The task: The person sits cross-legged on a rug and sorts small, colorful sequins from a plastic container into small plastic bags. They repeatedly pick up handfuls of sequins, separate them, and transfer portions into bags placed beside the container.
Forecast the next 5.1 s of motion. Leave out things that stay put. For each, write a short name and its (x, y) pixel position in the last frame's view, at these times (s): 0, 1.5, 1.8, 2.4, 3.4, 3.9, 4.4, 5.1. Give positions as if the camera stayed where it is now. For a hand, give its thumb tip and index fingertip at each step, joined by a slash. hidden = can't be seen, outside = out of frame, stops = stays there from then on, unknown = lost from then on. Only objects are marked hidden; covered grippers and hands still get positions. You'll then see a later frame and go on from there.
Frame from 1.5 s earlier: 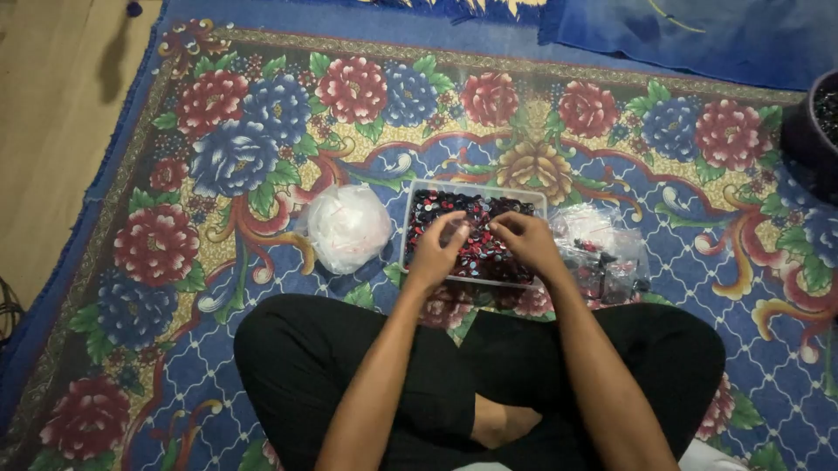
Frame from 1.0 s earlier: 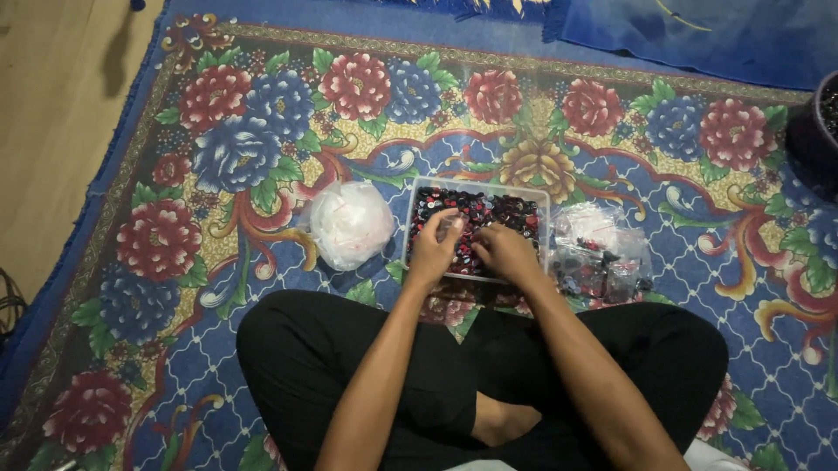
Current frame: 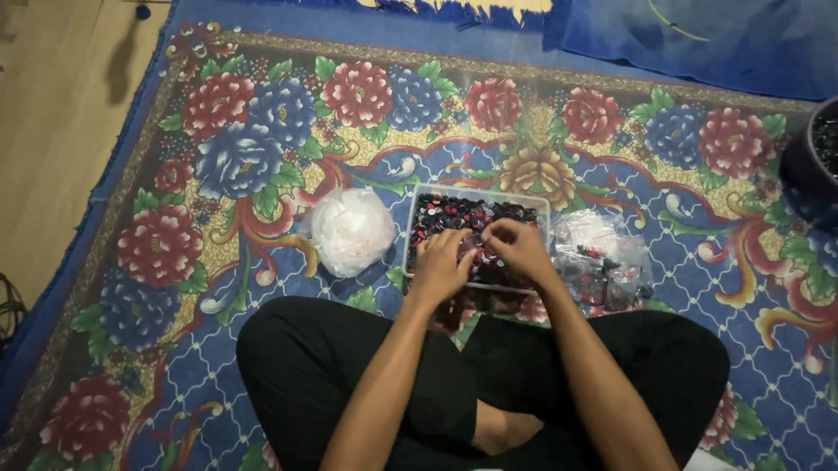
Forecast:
small clear zip bag: (469, 246) (447, 237) (445, 237) (475, 243) (445, 230) (447, 231) (450, 234) (464, 241)
left hand: (474, 254)/(471, 232) (449, 222)/(449, 213) (446, 222)/(447, 213) (479, 253)/(477, 229) (452, 222)/(450, 210) (455, 221)/(452, 211) (459, 226)/(455, 215) (473, 244)/(467, 224)
right hand: (483, 239)/(480, 234) (462, 255)/(463, 249) (467, 251)/(466, 247) (481, 237)/(479, 229) (500, 228)/(497, 222) (480, 263)/(482, 259) (479, 262)/(482, 259) (493, 235)/(489, 233)

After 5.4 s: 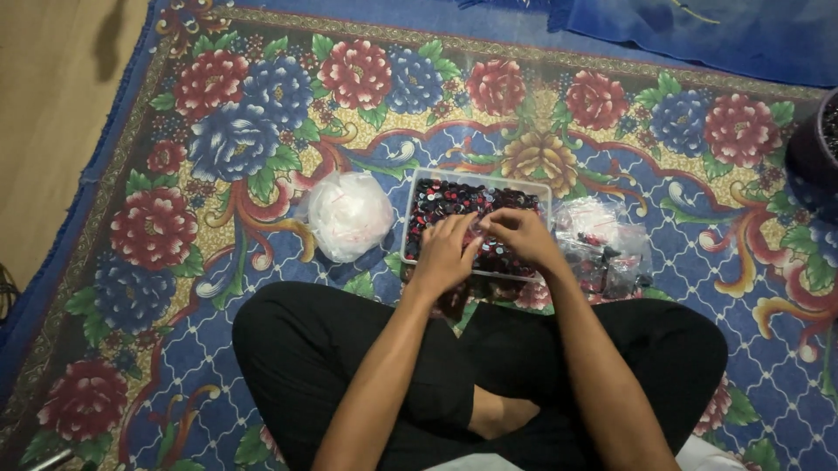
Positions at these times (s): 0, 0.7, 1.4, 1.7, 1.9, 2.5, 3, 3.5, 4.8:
small clear zip bag: (475, 233) (477, 240) (476, 233) (478, 233) (477, 232) (478, 237) (479, 228) (518, 210) hidden
left hand: (480, 242)/(477, 214) (475, 228)/(476, 224) (465, 218)/(468, 216) (473, 221)/(473, 219) (469, 218)/(469, 216) (474, 225)/(476, 221) (466, 218)/(467, 214) (425, 200)/(434, 208) (354, 224)/(346, 214)
right hand: (482, 228)/(478, 225) (482, 233)/(481, 224) (484, 227)/(483, 221) (484, 226)/(484, 222) (486, 222)/(486, 218) (480, 231)/(480, 226) (487, 222)/(488, 215) (531, 204)/(532, 197) (601, 220)/(615, 212)

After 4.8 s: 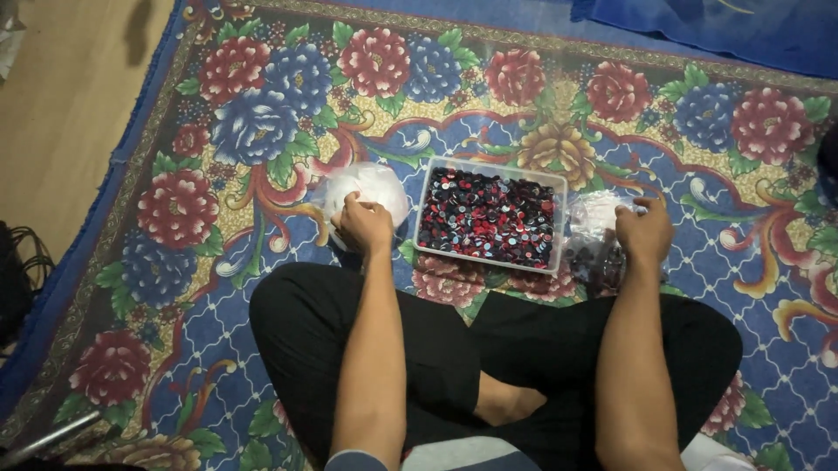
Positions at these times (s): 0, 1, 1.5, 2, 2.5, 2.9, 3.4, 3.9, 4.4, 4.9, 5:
small clear zip bag: hidden (345, 208) (335, 200) (449, 203) (475, 220) (482, 225) (482, 223) (485, 230) (487, 230) (485, 239) (485, 239)
left hand: (369, 207)/(361, 197) (357, 204)/(343, 199) (338, 187)/(338, 185) (475, 207)/(460, 190) (481, 220)/(486, 203) (494, 236)/(492, 209) (492, 221)/(493, 207) (500, 237)/(498, 213) (501, 234)/(501, 215) (499, 250)/(501, 230) (499, 249)/(500, 230)
right hand: (618, 211)/(633, 203) (601, 194)/(608, 181) (598, 190)/(604, 179) (511, 207)/(508, 193) (482, 229)/(483, 218) (496, 223)/(496, 217) (492, 229)/(493, 213) (493, 247)/(483, 237) (501, 251)/(480, 236) (498, 260)/(479, 250) (497, 260)/(477, 247)

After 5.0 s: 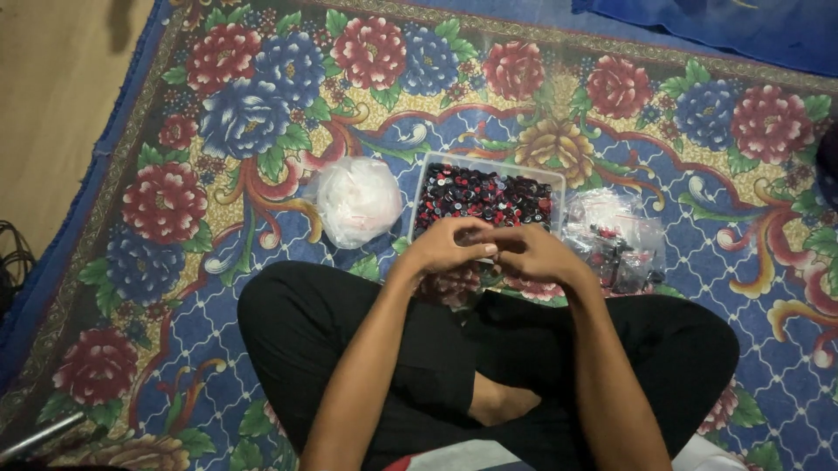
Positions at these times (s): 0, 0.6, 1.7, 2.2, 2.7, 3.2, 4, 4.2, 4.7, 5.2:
small clear zip bag: (481, 241) (464, 222) (460, 211) (461, 213) (464, 215) (485, 225) (455, 203) (455, 205) (467, 214) (484, 228)
left hand: (495, 252)/(496, 231) (486, 230)/(483, 212) (480, 218)/(472, 195) (481, 220)/(471, 197) (478, 224)/(473, 197) (488, 240)/(492, 211) (475, 206)/(462, 187) (477, 207)/(464, 187) (483, 223)/(476, 196) (487, 243)/(489, 213)
right hand: (492, 263)/(473, 249) (531, 225)/(513, 203) (486, 241)/(485, 233) (489, 239)/(491, 232) (506, 219)/(506, 218) (496, 228)/(497, 221) (494, 249)/(493, 245) (495, 248)/(494, 243) (505, 226)/(506, 218) (494, 230)/(494, 220)

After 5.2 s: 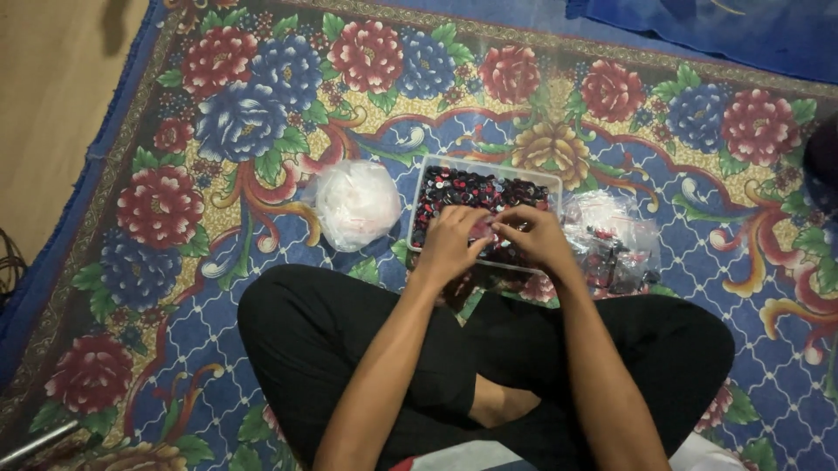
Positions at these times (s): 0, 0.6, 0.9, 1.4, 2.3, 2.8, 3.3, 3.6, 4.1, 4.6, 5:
small clear zip bag: (483, 229) (473, 221) (466, 213) (459, 206) (481, 228) (476, 220) (458, 205) (460, 206) (468, 216) (480, 227) (479, 223)
left hand: (486, 243)/(488, 214) (489, 229)/(483, 202) (485, 218)/(474, 197) (475, 206)/(466, 191) (487, 241)/(489, 212) (488, 232)/(484, 203) (477, 207)/(463, 188) (479, 210)/(465, 191) (485, 222)/(475, 197) (485, 239)/(488, 210) (486, 236)/(486, 205)
right hand: (493, 231)/(493, 221) (499, 222)/(500, 214) (496, 238)/(497, 230) (492, 250)/(492, 245) (489, 229)/(489, 220) (504, 215)/(504, 209) (491, 248)/(491, 241) (490, 247)/(491, 243) (497, 227)/(498, 221) (491, 223)/(492, 213) (498, 218)/(497, 213)

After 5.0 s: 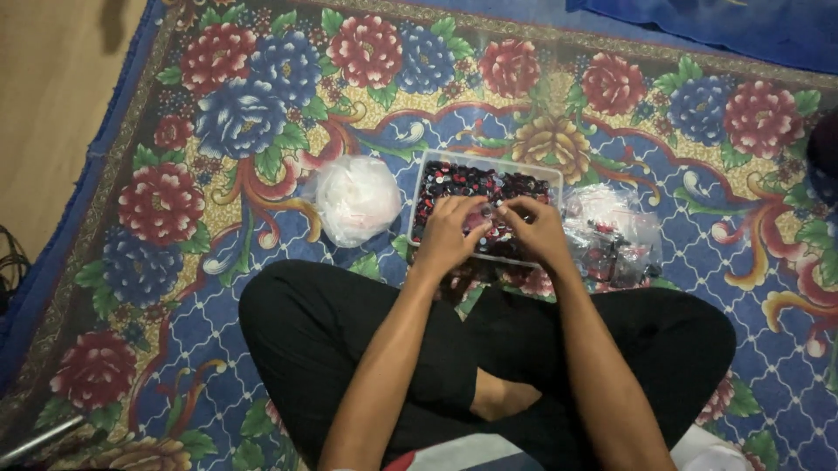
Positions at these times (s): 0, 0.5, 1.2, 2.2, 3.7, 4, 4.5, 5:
small clear zip bag: (479, 217) (474, 215) (473, 215) (480, 224) (461, 205) (475, 219) (476, 221) (472, 214)
left hand: (486, 230)/(487, 199) (487, 224)/(483, 197) (486, 225)/(482, 197) (483, 236)/(483, 208) (478, 212)/(466, 190) (486, 232)/(483, 204) (487, 229)/(484, 205) (488, 221)/(477, 200)
right hand: (499, 213)/(498, 208) (496, 234)/(499, 229) (493, 246)/(495, 239) (494, 221)/(496, 208) (501, 226)/(501, 217) (505, 212)/(505, 201) (504, 218)/(504, 211) (495, 249)/(496, 242)

